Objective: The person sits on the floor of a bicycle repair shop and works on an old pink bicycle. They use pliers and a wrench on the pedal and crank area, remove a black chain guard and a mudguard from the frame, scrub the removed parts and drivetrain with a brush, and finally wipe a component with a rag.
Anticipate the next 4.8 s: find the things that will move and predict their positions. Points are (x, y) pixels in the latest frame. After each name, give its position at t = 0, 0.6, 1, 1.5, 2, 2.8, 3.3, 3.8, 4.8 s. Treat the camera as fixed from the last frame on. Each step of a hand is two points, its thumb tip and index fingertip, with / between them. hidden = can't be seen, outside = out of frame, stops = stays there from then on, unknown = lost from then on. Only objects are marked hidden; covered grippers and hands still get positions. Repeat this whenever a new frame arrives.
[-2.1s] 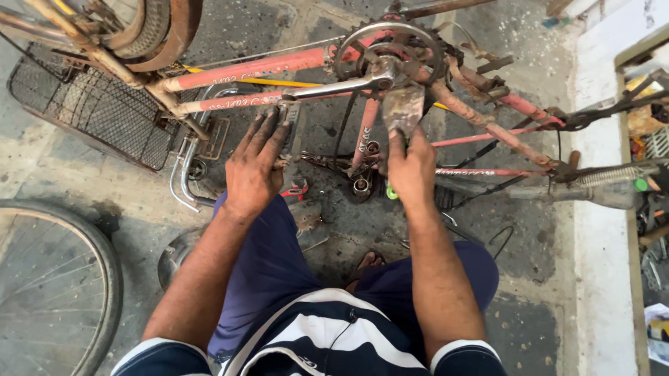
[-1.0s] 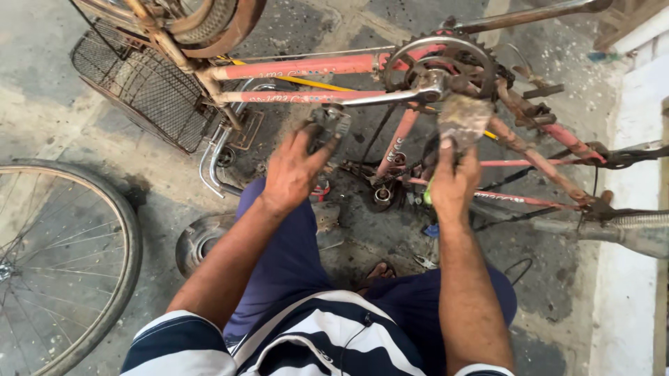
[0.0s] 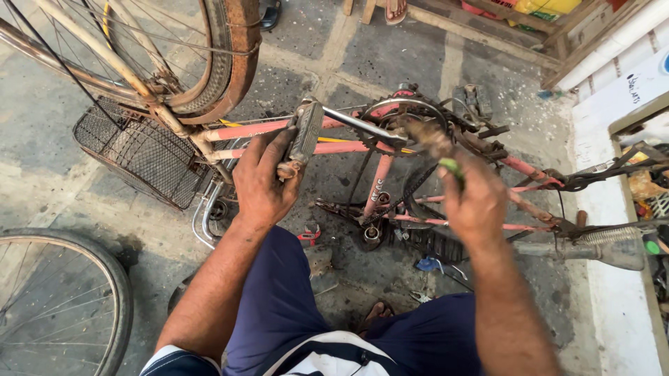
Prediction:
paintbrush with green handle: (437, 151) (418, 133) (415, 118) (410, 103) (380, 110) (406, 87) (391, 103) (401, 184) (380, 169)
bicycle pedal and crank: (303, 134) (307, 131) (308, 132) (309, 130) (313, 127) (313, 128) (312, 128) (308, 129) (287, 131)
right hand: (444, 168)/(452, 150) (435, 142)/(425, 122) (427, 138)/(427, 119) (426, 116)/(427, 99) (404, 108)/(396, 104) (440, 94)/(427, 86) (417, 110)/(408, 105) (409, 199)/(412, 185) (387, 182)/(394, 173)

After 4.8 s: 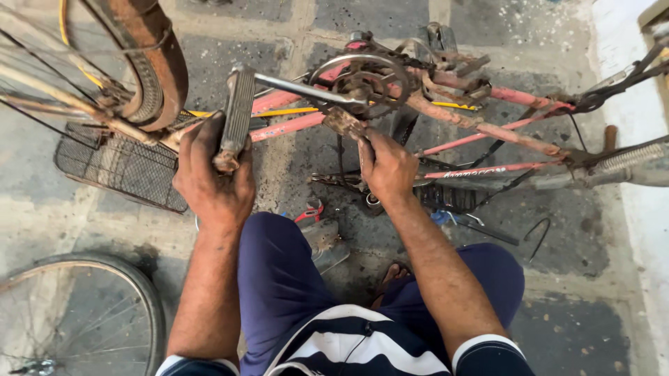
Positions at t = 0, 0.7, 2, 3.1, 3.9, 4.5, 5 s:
paintbrush with green handle: (355, 131) (432, 103) (406, 140) (408, 129) (356, 225) (333, 210) (336, 236)
bicycle pedal and crank: (236, 115) (229, 126) (281, 172) (296, 178) (283, 166) stops
left hand: (245, 139)/(217, 115) (236, 152)/(215, 126) (283, 201)/(277, 170) (301, 204)/(291, 175) (309, 206)/(295, 191) (338, 215)/(345, 220) (332, 238)/(330, 234)
right hand: (366, 143)/(372, 132) (427, 124)/(434, 110) (403, 152)/(404, 145) (412, 148)/(415, 138) (356, 226)/(355, 216) (348, 229)/(341, 207) (498, 268)/(514, 259)

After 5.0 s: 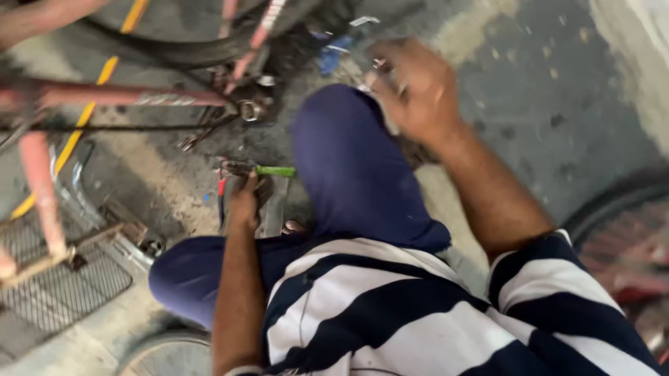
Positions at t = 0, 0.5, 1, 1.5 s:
paintbrush with green handle: (254, 169) (250, 173) (234, 191) (234, 191)
bicycle pedal and crank: (105, 194) (105, 194) (105, 194) outside
dirty brown rag: (418, 155) (408, 145) (413, 92) outside
left hand: (252, 174)/(252, 169) (261, 191)/(256, 183) (159, 205)/(106, 198) outside
right hand: (375, 87)/(380, 64) (423, 147)/(425, 143) (405, 80)/(413, 83) outside

